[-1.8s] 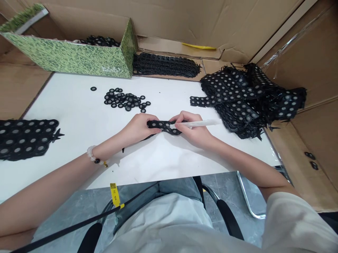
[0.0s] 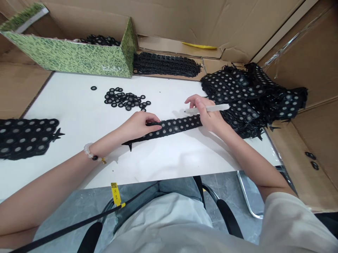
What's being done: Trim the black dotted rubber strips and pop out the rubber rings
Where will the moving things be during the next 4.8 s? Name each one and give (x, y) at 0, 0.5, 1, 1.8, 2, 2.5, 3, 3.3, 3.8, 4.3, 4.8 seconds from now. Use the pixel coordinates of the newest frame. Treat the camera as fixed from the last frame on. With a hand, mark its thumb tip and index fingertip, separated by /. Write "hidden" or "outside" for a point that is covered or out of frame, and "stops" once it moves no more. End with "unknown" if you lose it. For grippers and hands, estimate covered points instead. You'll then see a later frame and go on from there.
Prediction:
white craft knife: (207, 109) (191, 123) (187, 127) (190, 125) (190, 124) (192, 123) (185, 130) (201, 117) (190, 121) (190, 125) (188, 125)
left hand: (162, 128)/(160, 128) (162, 127)/(164, 125) (162, 127)/(163, 117) (162, 134)/(164, 127) (162, 134)/(164, 128) (164, 133)/(164, 122) (164, 131)/(165, 118) (162, 131)/(163, 123) (161, 130)/(159, 129) (162, 130)/(164, 120) (164, 133)/(163, 118)
right hand: (196, 99)/(185, 109) (173, 125)/(172, 125) (168, 125)/(168, 125) (172, 127)/(174, 130) (173, 126)/(175, 129) (173, 126)/(176, 129) (168, 127)/(168, 129) (178, 118)/(181, 122) (172, 122)/(173, 125) (170, 126)/(171, 127) (168, 125)/(170, 127)

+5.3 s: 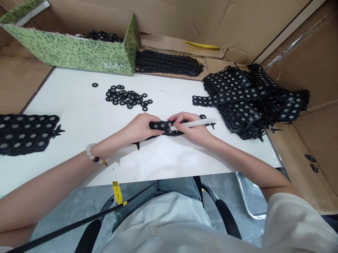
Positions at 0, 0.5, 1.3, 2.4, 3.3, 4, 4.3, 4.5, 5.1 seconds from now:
black dotted rubber strip: (170, 129) (168, 124) (173, 125) (175, 130) (175, 128) (171, 127) (171, 127) (170, 127) (168, 123)
white craft knife: (194, 123) (191, 128) (194, 120) (194, 124) (195, 124) (194, 126) (197, 124) (193, 126) (186, 130)
left hand: (164, 133)/(160, 133) (165, 130)/(164, 119) (161, 126)/(161, 123) (166, 127)/(164, 131) (168, 131)/(164, 130) (164, 131)/(162, 130) (163, 130)/(166, 124) (163, 130)/(165, 121) (164, 129)/(163, 119)
right hand: (175, 125)/(176, 128) (170, 126)/(172, 128) (176, 123)/(179, 126) (174, 123)/(175, 125) (173, 122)/(174, 124) (173, 128)/(175, 130) (174, 125)/(177, 128) (172, 127)/(175, 129) (169, 126)/(169, 128)

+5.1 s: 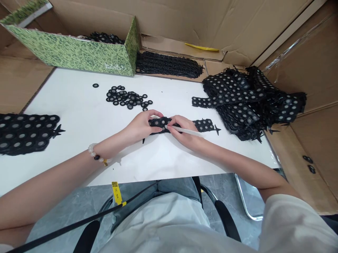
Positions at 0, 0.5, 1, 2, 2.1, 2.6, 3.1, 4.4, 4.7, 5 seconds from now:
black dotted rubber strip: (167, 124) (175, 129) (176, 132) (171, 130) (170, 130) (174, 132) (172, 126) (171, 123) (172, 124) (172, 128)
white craft knife: (186, 131) (191, 122) (194, 125) (186, 130) (186, 131) (193, 125) stops
left hand: (164, 130)/(163, 120) (165, 130)/(165, 129) (166, 130)/(163, 132) (165, 129)/(163, 132) (165, 129)/(163, 132) (163, 132)/(156, 135) (162, 131)/(157, 133) (163, 128)/(163, 120) (163, 126)/(161, 120) (163, 134)/(152, 133)
right hand: (168, 127)/(169, 129) (174, 120)/(176, 123) (173, 124)/(175, 126) (169, 126)/(170, 127) (169, 126)/(170, 127) (173, 124)/(176, 127) (171, 128)/(173, 130) (170, 125)/(173, 128) (171, 123)/(175, 126) (171, 126)/(175, 129)

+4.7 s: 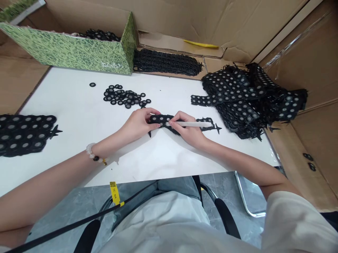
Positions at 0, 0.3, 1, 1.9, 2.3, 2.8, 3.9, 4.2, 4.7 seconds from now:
black dotted rubber strip: (170, 123) (171, 127) (169, 123) (169, 121) (174, 125) (174, 127) (175, 127) (177, 131) (177, 135)
white craft knife: (190, 124) (191, 124) (188, 125) (188, 125) (192, 122) (195, 121) (195, 121) stops
left hand: (161, 126)/(160, 120) (161, 133)/(150, 133) (162, 129)/(153, 131) (164, 127)/(155, 131) (164, 129)/(164, 126) (164, 127)/(162, 125) (160, 119)/(154, 122) (166, 127)/(160, 129) (166, 132)/(155, 136)

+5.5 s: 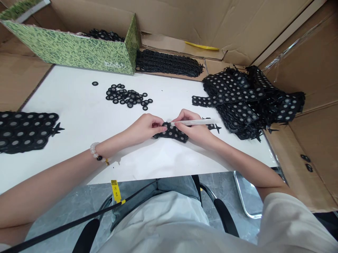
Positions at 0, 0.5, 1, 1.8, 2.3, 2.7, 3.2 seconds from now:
left hand: (169, 130)/(156, 135) (169, 129)/(157, 136) (167, 124)/(164, 127) (168, 127)/(164, 129) (166, 131)/(162, 130) (165, 128)/(160, 129) (166, 128)/(158, 130)

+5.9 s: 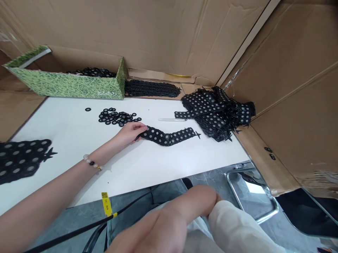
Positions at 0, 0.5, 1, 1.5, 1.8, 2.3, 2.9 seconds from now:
black dotted rubber strip: (169, 139) (169, 139) (169, 140) (165, 143) (164, 143) (164, 145) (167, 143)
left hand: (147, 128)/(148, 131) (147, 129)/(148, 132) (148, 128)/(149, 132) (150, 129)/(145, 132) (154, 138)/(147, 139) (154, 139)/(145, 143) (147, 126)/(142, 136)

